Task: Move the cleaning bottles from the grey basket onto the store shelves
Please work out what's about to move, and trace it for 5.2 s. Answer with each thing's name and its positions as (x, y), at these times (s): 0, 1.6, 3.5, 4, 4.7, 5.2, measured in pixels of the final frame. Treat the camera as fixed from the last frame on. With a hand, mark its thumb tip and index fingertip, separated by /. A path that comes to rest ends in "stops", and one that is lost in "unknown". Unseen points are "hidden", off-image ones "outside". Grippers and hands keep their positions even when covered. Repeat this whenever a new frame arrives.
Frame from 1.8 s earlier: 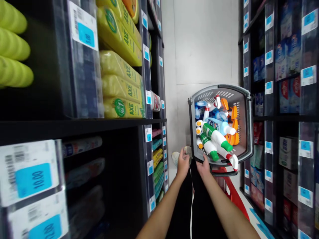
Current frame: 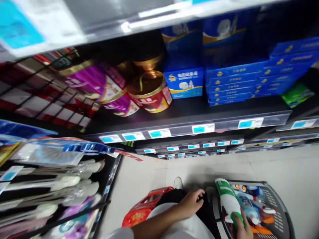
green and white disinfectant bottle: hidden (137, 163) (166, 130) stops
left hand: (201, 201)/(205, 194) (146, 171)/(146, 163) (167, 125)/(165, 126) (168, 126)/(164, 125) (182, 200)/(177, 197) (190, 220)/(184, 218)

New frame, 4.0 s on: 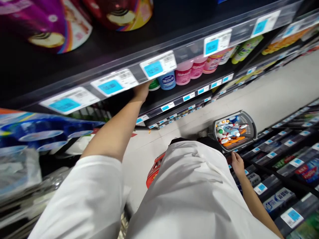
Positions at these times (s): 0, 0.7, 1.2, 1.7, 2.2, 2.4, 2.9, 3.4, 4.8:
green and white disinfectant bottle: (221, 131) (221, 131) (222, 130) (224, 129) (239, 128) (236, 122) (195, 116) (165, 105) (149, 89)
left hand: (151, 79)/(144, 79) (198, 140)/(192, 140) (206, 149)/(201, 151) (206, 148)/(198, 150) (206, 134)/(201, 135) (201, 129)/(198, 129) (177, 112)/(192, 113) (151, 104)/(162, 100) (151, 98)/(157, 95)
right hand: (231, 151)/(228, 154) (224, 137)/(223, 139) unknown

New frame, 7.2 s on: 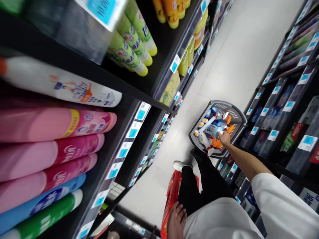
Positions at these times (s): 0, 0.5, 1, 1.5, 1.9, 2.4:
light blue bleach bottle: hidden (208, 178) outside outside outside outside

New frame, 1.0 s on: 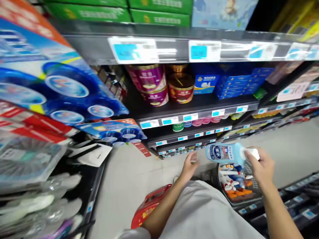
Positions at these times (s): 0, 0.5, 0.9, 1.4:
light blue bleach bottle: (228, 153) (201, 151) (195, 150) (197, 157)
left hand: (201, 160)/(197, 154) (194, 168)/(183, 147) (193, 168)/(176, 150) (199, 170)/(181, 159)
right hand: (246, 152)/(246, 152) (206, 147)/(210, 144) (189, 155)/(193, 147) (190, 167)/(191, 158)

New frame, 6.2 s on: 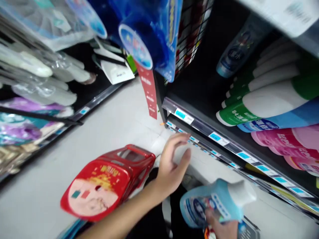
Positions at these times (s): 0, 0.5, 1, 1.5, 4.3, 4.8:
light blue bleach bottle: (214, 203) (198, 175) (196, 175) (196, 175) hidden hidden
left hand: (189, 146)/(190, 137) (184, 198)/(176, 177) (180, 197)/(174, 178) (181, 196)/(174, 177) unknown
right hand: (205, 203)/(213, 195) (194, 176)/(200, 169) (192, 177)/(197, 170) (197, 174)/(199, 169) unknown

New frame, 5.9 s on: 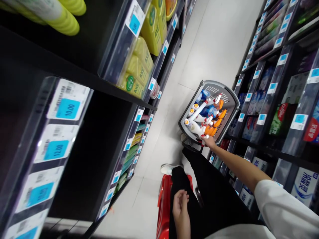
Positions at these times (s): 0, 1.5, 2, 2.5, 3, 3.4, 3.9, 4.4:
white spray bottle with red nozzle: (196, 129) outside hidden hidden hidden hidden hidden hidden
left hand: (184, 192)/(183, 190) outside unknown

